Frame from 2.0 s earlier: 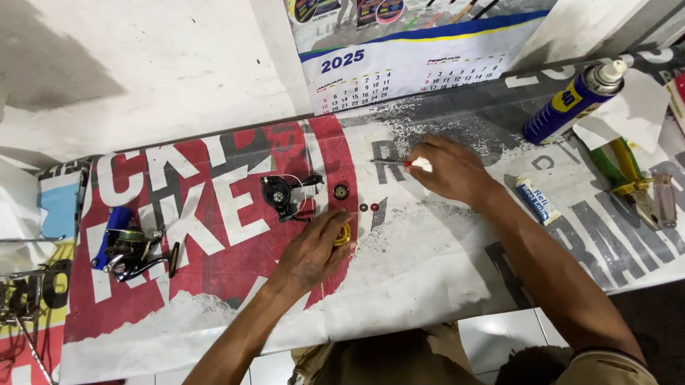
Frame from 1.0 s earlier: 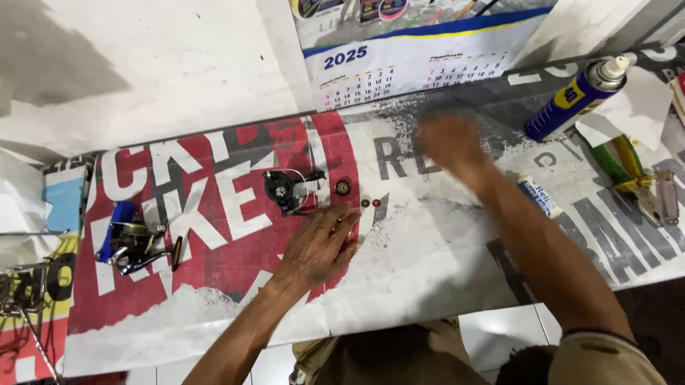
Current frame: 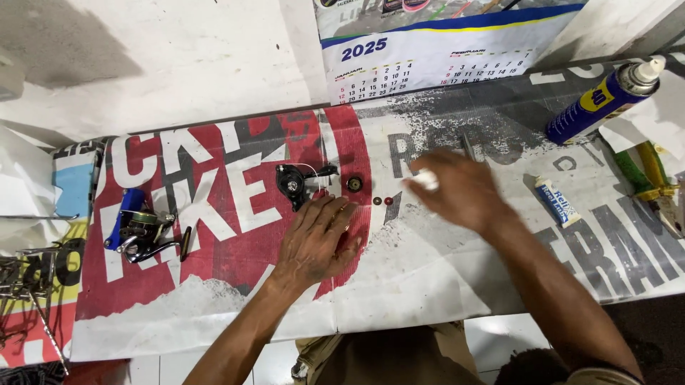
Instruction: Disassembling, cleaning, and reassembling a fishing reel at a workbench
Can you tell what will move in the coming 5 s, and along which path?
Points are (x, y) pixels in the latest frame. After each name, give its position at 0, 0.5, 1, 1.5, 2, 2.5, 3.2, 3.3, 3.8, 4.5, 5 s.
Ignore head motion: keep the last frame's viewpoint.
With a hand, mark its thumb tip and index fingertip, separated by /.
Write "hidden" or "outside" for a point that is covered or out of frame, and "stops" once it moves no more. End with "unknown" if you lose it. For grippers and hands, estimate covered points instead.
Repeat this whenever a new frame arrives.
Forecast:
crumpled white tissue: (425, 180) (365, 174) (342, 163) (326, 172) (340, 202) (344, 197) (356, 199) (357, 197) (358, 197) (353, 193) (359, 186)
round black drag knob: (354, 184) (352, 175) (315, 156) (309, 161) (319, 177) (326, 173) (320, 188) (322, 186) (321, 184) (319, 164) (322, 159)
left hand: (359, 234)/(355, 204) (304, 209)/(307, 189) (302, 161)/(307, 140) (299, 173)/(308, 145) (326, 186)/(314, 163) (327, 185)/(315, 165) (332, 199)/(311, 173) (331, 203)/(314, 178) (327, 196)/(315, 173) (298, 163)/(322, 168) (311, 165)/(324, 150)
right hand: (410, 183)/(411, 169) (356, 183)/(348, 166) (320, 171)/(301, 136) (344, 173)/(331, 135) (328, 179)/(326, 167) (338, 176)/(335, 162) (352, 182)/(341, 171) (354, 180)/(344, 170) (346, 170)/(345, 163) (341, 184)/(327, 165) (342, 168)/(326, 163)

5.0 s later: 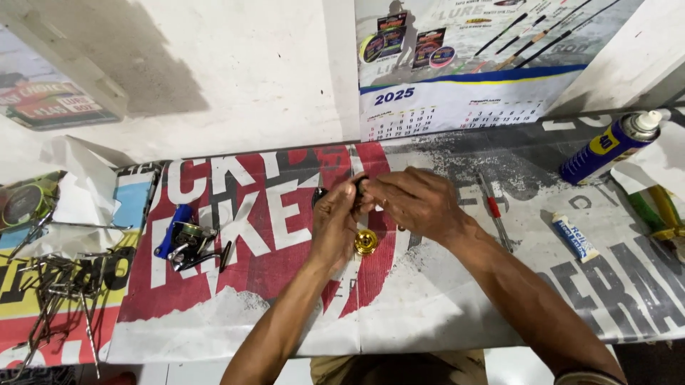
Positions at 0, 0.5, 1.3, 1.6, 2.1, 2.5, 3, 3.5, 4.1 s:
crumpled white tissue: (392, 209) (397, 203) hidden hidden hidden hidden (459, 186) (444, 206) (430, 226)
round black drag knob: (361, 185) (366, 191) (363, 196) (365, 200) (356, 193) (360, 195) (333, 189) (340, 193) (400, 214)
left hand: (350, 190)/(361, 179) (365, 206)/(361, 181) (359, 209)/(356, 192) (366, 213)/(362, 197) (347, 196)/(353, 180) (351, 203)/(356, 185) (322, 197)/(327, 182) (330, 200)/(337, 185) (392, 220)/(400, 215)
right hand: (379, 192)/(366, 187) (376, 194)/(370, 184) (374, 204)/(373, 196) (377, 208)/(369, 210) (371, 205)/(370, 207) (375, 202)/(363, 196) (439, 182)/(427, 174) (418, 232)/(414, 231) (420, 232)/(416, 230)

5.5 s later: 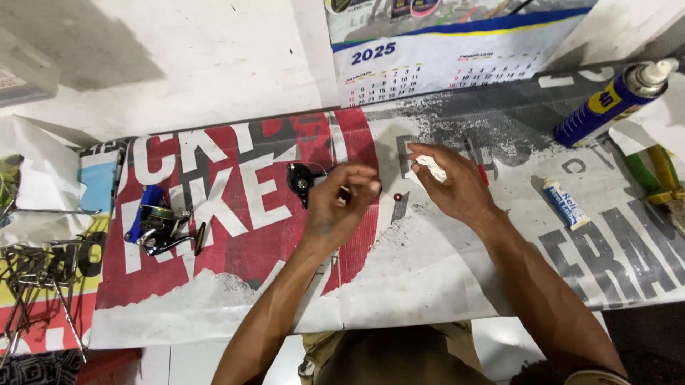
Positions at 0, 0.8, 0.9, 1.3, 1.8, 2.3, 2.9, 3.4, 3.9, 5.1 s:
crumpled white tissue: (430, 167) (370, 183) (369, 184) (367, 175) (319, 188) (309, 196) (262, 174) (284, 182) (285, 187) (242, 190)
small dark metal bearing: (377, 182) hidden hidden hidden hidden hidden (394, 160) (402, 153) (386, 161) hidden
black fishing reel body: (302, 181) (302, 181) (302, 181) (302, 181) (302, 181) (302, 181) (302, 181) (305, 180) (305, 183) (249, 167)
left hand: (376, 186)/(376, 175) (341, 189)/(343, 174) (342, 190)/(344, 174) (337, 178)/(341, 175) (303, 172)/(311, 174) (329, 183)/(336, 182) (285, 159)/(283, 145) (327, 219)/(292, 147) (321, 209)/(298, 158) (275, 168)/(231, 165)
right hand: (417, 168)/(410, 149) (353, 192)/(346, 168) (351, 189)/(347, 170) (372, 166)/(351, 147) (318, 210)/(308, 199) (339, 199)/(325, 179) (400, 160)/(399, 150) (403, 157)/(399, 145) (396, 165)/(389, 153) (390, 173)/(383, 165)

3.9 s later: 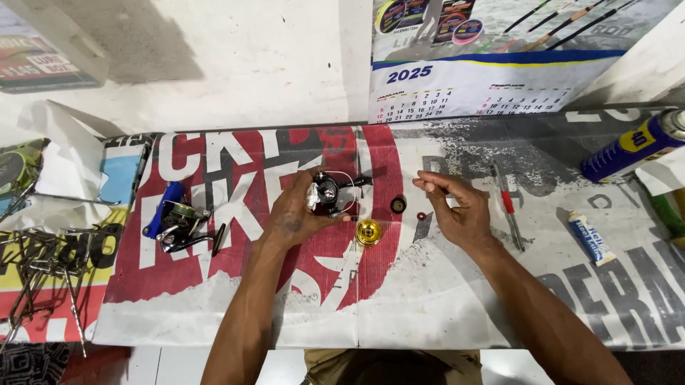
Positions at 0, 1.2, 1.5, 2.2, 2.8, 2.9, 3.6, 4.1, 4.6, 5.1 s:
crumpled white tissue: (312, 196) (270, 195) (262, 191) (330, 192) (356, 201) (354, 198) hidden hidden hidden hidden
small dark metal bearing: (416, 180) hidden hidden (412, 183) (398, 116) (395, 110) (398, 117) (357, 100) (348, 147) (339, 193)
black fishing reel body: (329, 194) (276, 173) (270, 171) (341, 177) (372, 193) (370, 191) (370, 210) (360, 202) (344, 190) (333, 191)
left hand: (346, 221)/(328, 168) (305, 176)/(262, 169) (290, 168)/(256, 164) (362, 191)/(332, 152) (394, 212)/(372, 157) (397, 211)/(375, 152) (375, 171)/(390, 167) (367, 188)/(372, 160) (331, 142)/(352, 156) (315, 145)/(334, 161)
right hand: (426, 185)/(420, 172) (420, 192)/(414, 183) (413, 197)/(404, 187) (417, 193)/(416, 178) (411, 116)/(408, 103) (407, 113)/(405, 101) (399, 118)/(399, 106) (365, 110)/(364, 97) (390, 129)/(388, 109) (346, 198)/(341, 187)

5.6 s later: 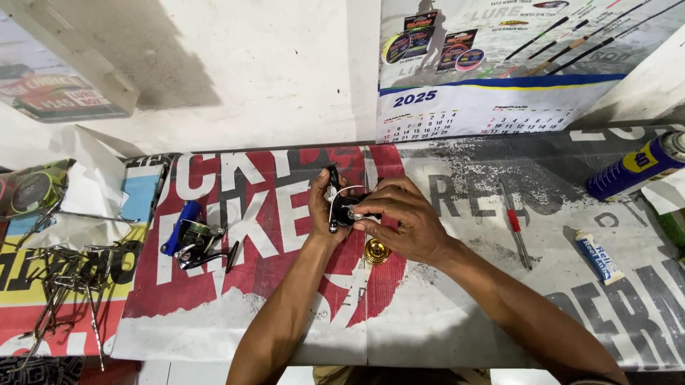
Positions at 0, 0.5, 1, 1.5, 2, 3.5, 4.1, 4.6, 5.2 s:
small dark metal bearing: (352, 215) (354, 216) hidden hidden hidden (430, 210) (424, 215) stops
black fishing reel body: (342, 210) (345, 210) (347, 209) (346, 208) (340, 205) (342, 211) (347, 213) (349, 214) (371, 199)
left hand: (322, 169)/(339, 183) (322, 169)/(340, 182) (323, 170)/(340, 184) (321, 169)/(338, 182) (322, 170)/(341, 180) (315, 172)/(335, 182) (323, 171)/(340, 183) (326, 168)/(344, 179) (357, 160)/(369, 180)
right hand: (359, 221)/(354, 209) (360, 221)/(356, 210) (368, 215)/(357, 206) (368, 218)/(363, 206) (415, 185)/(407, 173) (437, 209)/(435, 201) (445, 203)/(436, 192) (519, 214)/(531, 193) (376, 218)/(372, 187)

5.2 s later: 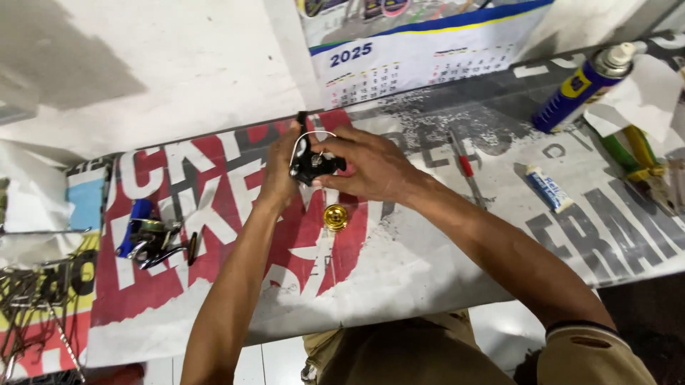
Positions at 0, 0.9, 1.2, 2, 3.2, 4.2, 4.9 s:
crumpled white tissue: hidden hidden hidden (240, 157) (411, 159) (336, 172) (339, 169)
small dark metal bearing: (380, 174) (380, 174) (380, 174) (380, 174) (424, 142) (362, 142) (364, 143)
black fishing reel body: (314, 163) (302, 180) (298, 182) stops
blue WD-40 spray can: (579, 88) (579, 88) (579, 88) (579, 88) (579, 88) (387, 158) (389, 158)
left hand: (297, 125)/(315, 145) (290, 146)/(289, 176) (289, 152)/(286, 173) (251, 140)/(255, 132) (441, 141)/(440, 134) (367, 150)/(358, 129) (368, 148)/(364, 129)
right hand: (321, 181)/(312, 150) (317, 190)/(311, 172) (314, 188)/(301, 164) (403, 175)/(395, 167) (580, 70)/outside (379, 177)/(362, 134) (381, 178)/(366, 133)

